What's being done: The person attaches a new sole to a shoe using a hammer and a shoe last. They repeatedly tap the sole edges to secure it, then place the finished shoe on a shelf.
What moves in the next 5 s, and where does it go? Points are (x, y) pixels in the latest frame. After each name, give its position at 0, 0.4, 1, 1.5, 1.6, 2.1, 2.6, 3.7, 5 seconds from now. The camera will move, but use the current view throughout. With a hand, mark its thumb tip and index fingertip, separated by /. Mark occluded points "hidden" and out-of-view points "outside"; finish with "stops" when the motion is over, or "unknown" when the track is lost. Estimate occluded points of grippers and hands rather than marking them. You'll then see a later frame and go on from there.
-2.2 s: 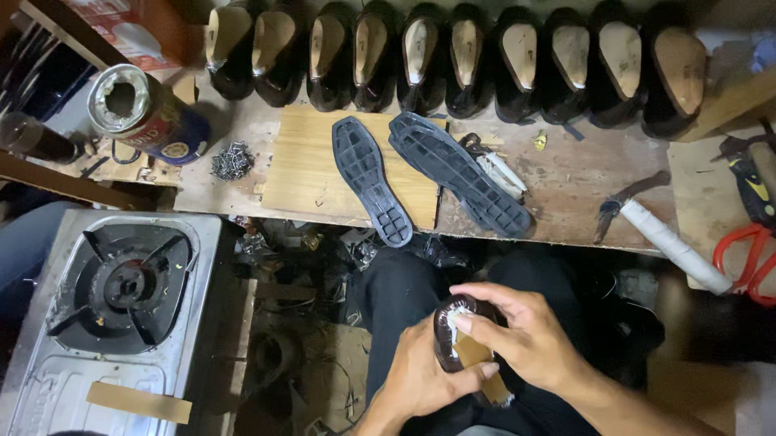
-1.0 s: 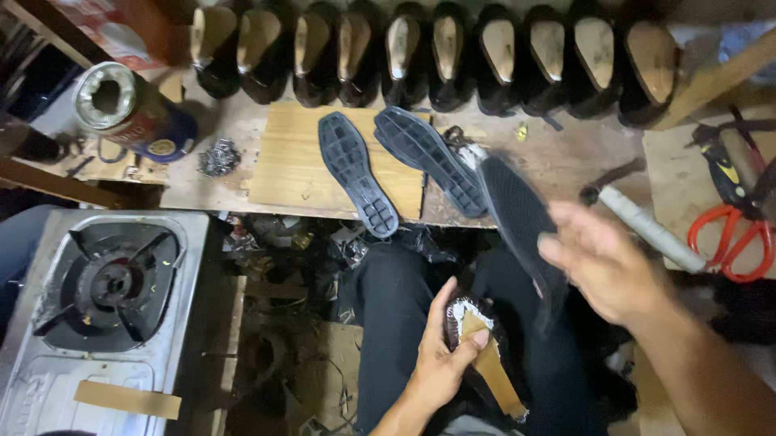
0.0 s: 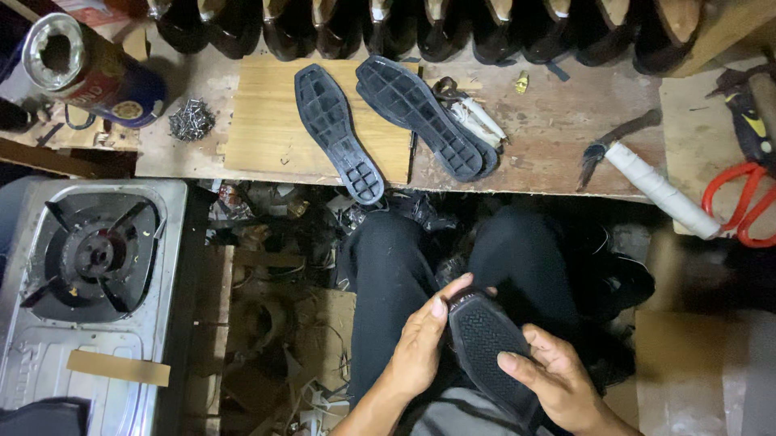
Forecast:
dark brown shoe on a last: (495, 361) (492, 366) (467, 376) (453, 376) (453, 375) (455, 368) (456, 367) (439, 375) (470, 301)
black rubber sole: (497, 361) (494, 366) (466, 385) (450, 387) (450, 385) (450, 383) (449, 385) (432, 402) (472, 310)
left hand: (438, 300)/(471, 279) (445, 317)/(468, 286) (420, 352)/(421, 310) (413, 349)/(416, 332) (414, 349)/(417, 329) (422, 359)/(427, 331) (427, 370)/(436, 335) (409, 384)/(413, 358) (458, 288)/(452, 269)
right hand: (502, 359)/(496, 352) (503, 365)/(496, 353) (470, 397)/(477, 393) (449, 389)/(454, 385) (449, 387)/(455, 385) (449, 384)/(451, 382) (448, 384)/(450, 381) (436, 391)/(458, 399) (484, 293)/(488, 271)

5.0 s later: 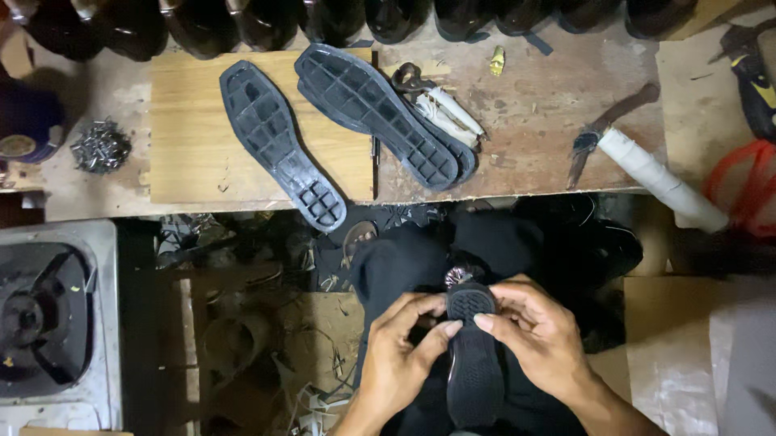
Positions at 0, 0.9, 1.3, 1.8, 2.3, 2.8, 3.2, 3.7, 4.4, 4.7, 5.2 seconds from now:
dark brown shoe on a last: (470, 339) (483, 331) (469, 328) (466, 316) (460, 329) (483, 367) (503, 429) outside outside outside outside
black rubber sole: (474, 357) (502, 390) (474, 344) (470, 326) (464, 332) (487, 382) outside outside outside outside outside
left hand: (455, 331)/(445, 306) (479, 390)/(475, 359) (454, 303)/(445, 293) (448, 284)/(433, 280) (442, 282)/(421, 246) (484, 359)/(467, 314) (507, 414)/(486, 389) outside/(491, 433) outside outside outside
right hand: (485, 322)/(486, 295) (528, 398)/(537, 374) (484, 311)/(488, 289) (479, 291)/(482, 273) (480, 289)/(482, 274) (510, 349)/(512, 326) (514, 418)/(524, 391) outside/(524, 426) outside/(495, 435) outside outside

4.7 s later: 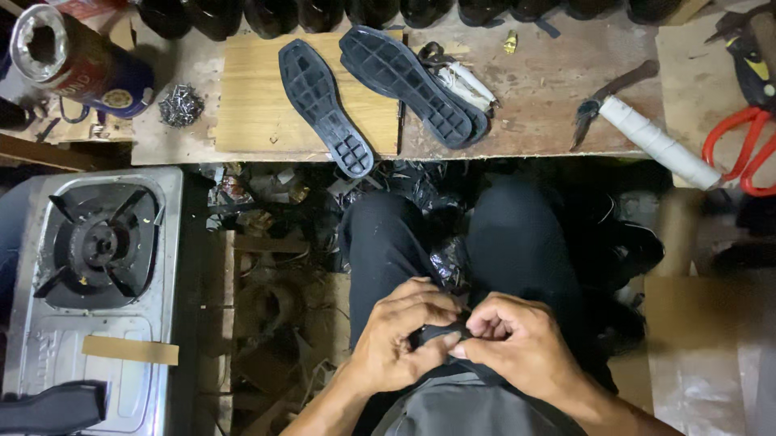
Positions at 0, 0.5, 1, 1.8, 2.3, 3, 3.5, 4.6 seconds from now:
dark brown shoe on a last: (456, 337) (450, 346) (446, 354) (452, 381) (480, 384) (486, 390) (495, 398) (475, 399)
black rubber sole: (461, 351) (447, 363) (445, 375) (455, 403) (483, 401) (487, 413) (497, 419) (486, 417)
left hand: (452, 343)/(451, 319) (435, 369)/(430, 330) (429, 373)/(414, 350) (430, 421)/(422, 381) (483, 419)/(482, 350) (482, 418)/(487, 371) (480, 429)/(490, 387) outside/(487, 385)
right hand: (457, 344)/(473, 331) (462, 369)/(481, 360) (465, 374)/(487, 363) (484, 395)/(498, 359) (499, 406)/(507, 384) (498, 410)/(507, 379) (518, 426)/(534, 412) (519, 409)/(513, 383)

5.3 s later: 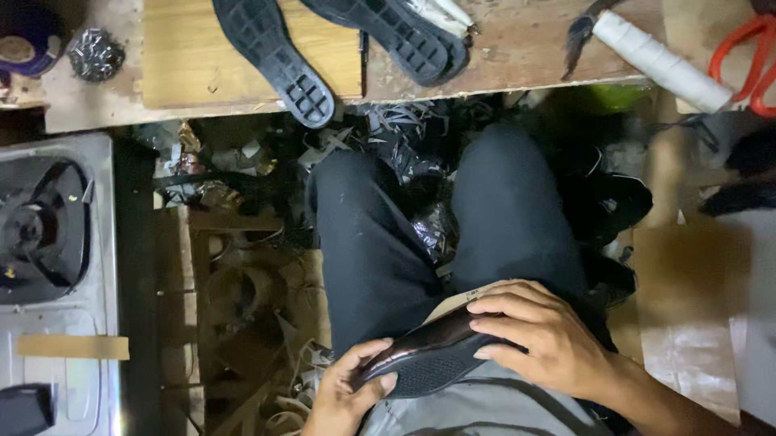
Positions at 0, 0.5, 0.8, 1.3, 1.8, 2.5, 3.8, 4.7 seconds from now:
dark brown shoe on a last: (446, 329) (453, 334) (463, 334) (456, 339) (463, 340) (479, 335) (485, 334) (467, 303)
black rubber sole: (444, 366) (447, 370) (458, 374) (462, 367) (472, 366) (492, 357) (498, 356) (455, 320)
left hand: (390, 382)/(389, 349) (421, 399)/(422, 342) (450, 388)/(447, 335) (449, 386)/(451, 351) (448, 384)/(455, 324) (467, 384)/(488, 312) (477, 381)/(488, 314) (395, 292)/(385, 234)
right hand: (485, 356)/(479, 324) (472, 379)/(466, 343) (469, 379)/(470, 364) (463, 374)/(474, 350) (497, 373)/(491, 342) (508, 366)/(516, 335) (503, 363)/(502, 319) (503, 356)/(521, 297)

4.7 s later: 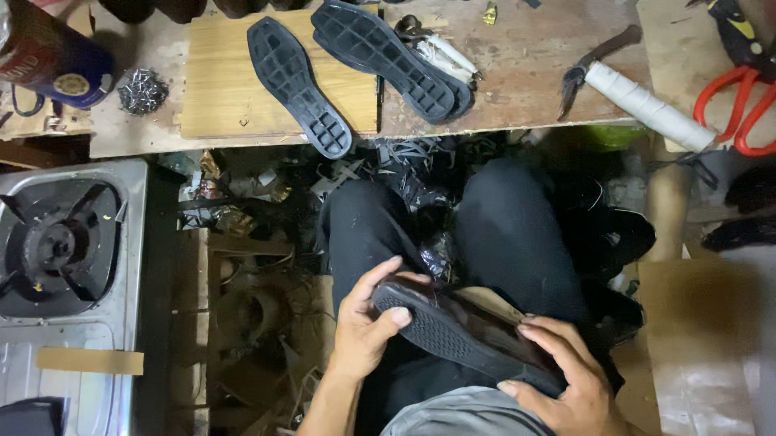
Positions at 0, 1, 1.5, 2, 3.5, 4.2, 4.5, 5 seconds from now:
dark brown shoe on a last: (473, 327) (463, 353) (473, 369) (479, 374) (459, 331) (462, 280) (465, 281) (492, 316)
black rubber sole: (461, 343) (467, 376) (476, 393) (482, 400) (487, 338) (483, 279) (485, 281) (506, 320)
hammer with white wrapped handle: (634, 98) (634, 98) (634, 98) (634, 98) (559, 364) (552, 275) (553, 258) (627, 363)
left hand: (405, 314)/(396, 259) (472, 374)/(444, 314) (479, 393)/(461, 339) (471, 412)/(467, 361) (454, 226)/(456, 226) (492, 239)/(454, 213) (493, 241)/(459, 210) (517, 326)/(509, 263)
right hand: (508, 381)/(524, 323) (478, 373)/(486, 346) (482, 395)/(507, 379) (479, 411)/(498, 372) (524, 329)/(520, 299) (501, 230)/(497, 234) (496, 215)/(492, 222) (565, 341)/(553, 302)

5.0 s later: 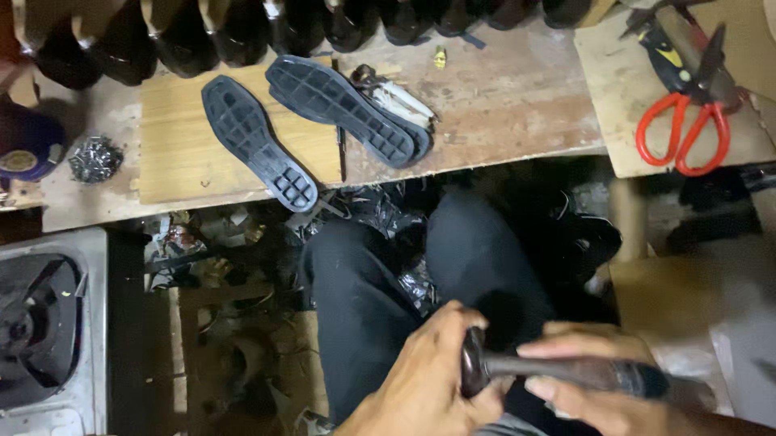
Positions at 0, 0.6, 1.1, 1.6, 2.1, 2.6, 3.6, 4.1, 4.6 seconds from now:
dark brown shoe on a last: (470, 375) outside outside (525, 384) (432, 329) (429, 320) (441, 349) (439, 331) (432, 288)
black rubber sole: (484, 378) outside outside (539, 426) (458, 326) (456, 320) (469, 345) (464, 326) (454, 284)
hammer with white wrapped handle: (600, 400) outside outside outside outside (544, 386) (541, 360) (531, 341) (535, 268)
left hand: (495, 382)/(481, 321) outside/(522, 429) outside/(519, 389) (485, 428)/(522, 410) (418, 335)/(473, 344) (421, 332)/(453, 336) (395, 307)/(394, 268) (432, 268)/(429, 252) (435, 260)/(428, 242)
right hand: (541, 388)/(526, 350) outside outside/(567, 391) outside/(589, 371) outside/(529, 418) (495, 358)/(490, 344) (507, 322)/(489, 317) (494, 305)/(486, 296) (482, 261)/(479, 260)

